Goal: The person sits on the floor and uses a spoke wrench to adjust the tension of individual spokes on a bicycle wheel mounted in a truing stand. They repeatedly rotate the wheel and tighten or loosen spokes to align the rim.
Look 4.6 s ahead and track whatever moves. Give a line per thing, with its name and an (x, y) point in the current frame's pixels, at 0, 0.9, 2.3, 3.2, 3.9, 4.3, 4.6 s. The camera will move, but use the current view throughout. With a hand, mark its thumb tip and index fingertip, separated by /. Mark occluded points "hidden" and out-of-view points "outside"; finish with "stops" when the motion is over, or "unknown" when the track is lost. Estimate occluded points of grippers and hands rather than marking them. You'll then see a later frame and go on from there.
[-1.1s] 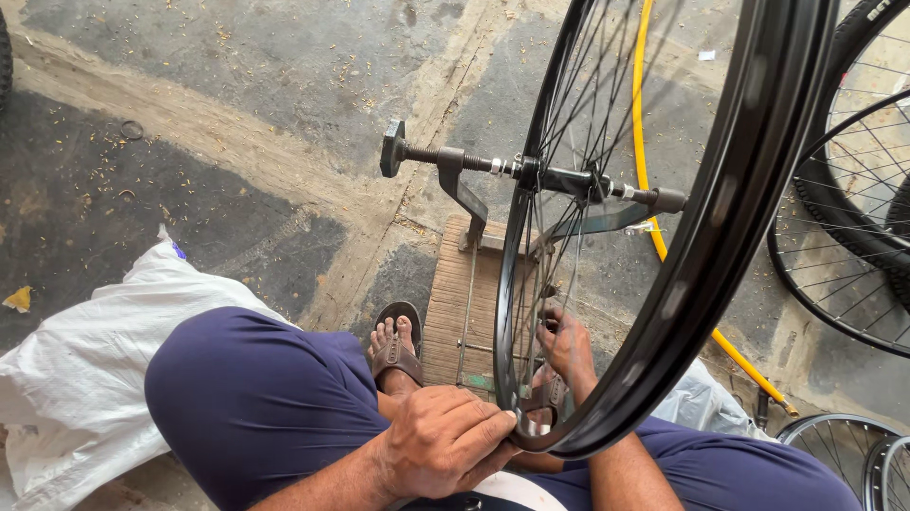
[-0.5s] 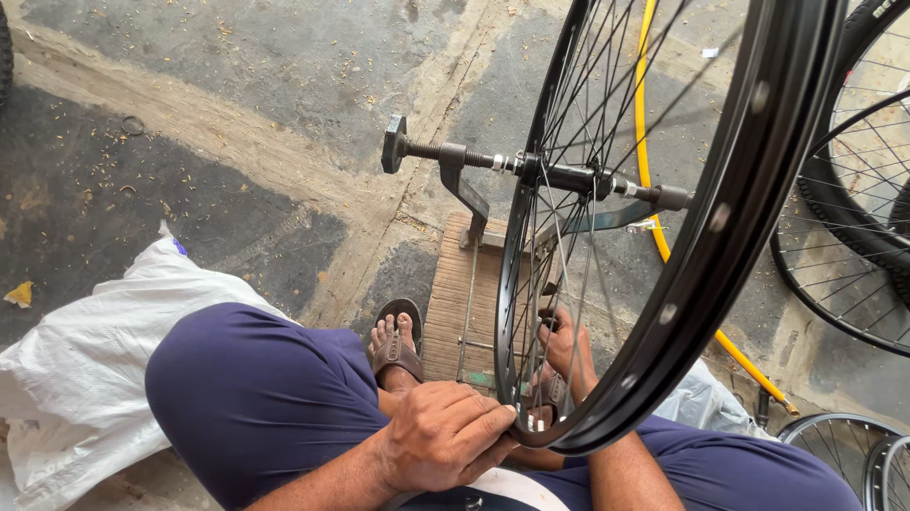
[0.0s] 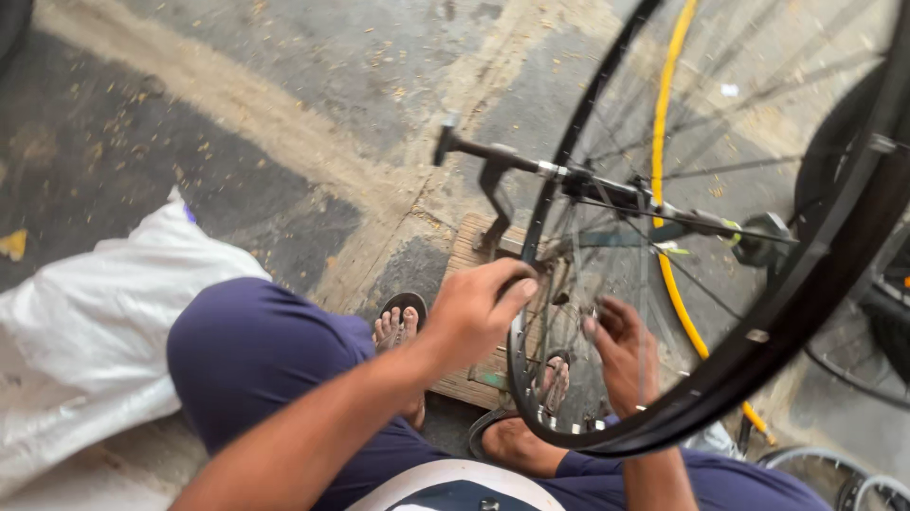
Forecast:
small metal spoke wrench: (594, 315) (550, 356) hidden hidden hidden (559, 355) (555, 356)
left hand: (524, 290)/(523, 283) (538, 372)/(553, 346) (577, 348)/(573, 315) (575, 348)/(567, 315) (578, 350)/(567, 311) (572, 342)/(559, 297) (568, 339)/(558, 298)
right hand: (585, 322)/(592, 299) (558, 396)/(560, 375) (563, 363)/(557, 346) (549, 353)/(544, 341) (545, 353)/(553, 346) (568, 368)/(568, 337) (553, 365)/(552, 339)

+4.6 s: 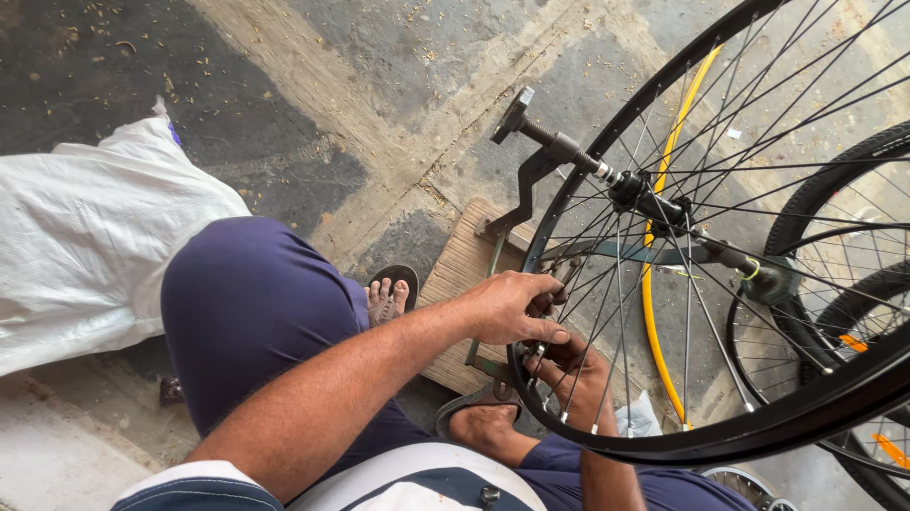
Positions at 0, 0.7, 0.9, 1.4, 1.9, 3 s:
black spoked bicycle wheel without tire: (658, 209) (658, 208) (656, 208) (652, 206) (636, 203) (627, 206)
small metal spoke wrench: (539, 353) (536, 349) (553, 341) (542, 340) (522, 343) (579, 332)
left hand: (563, 340)/(555, 298) (562, 338)/(555, 294) (560, 297)/(557, 301) (542, 331)/(548, 317) (519, 364)/(533, 340) (480, 393)/(493, 379)
right hand: (537, 362)/(538, 337) (536, 361)/(542, 344) (556, 350)/(557, 328) (530, 346)/(539, 338) (540, 358)/(532, 349) (564, 334)/(581, 323)

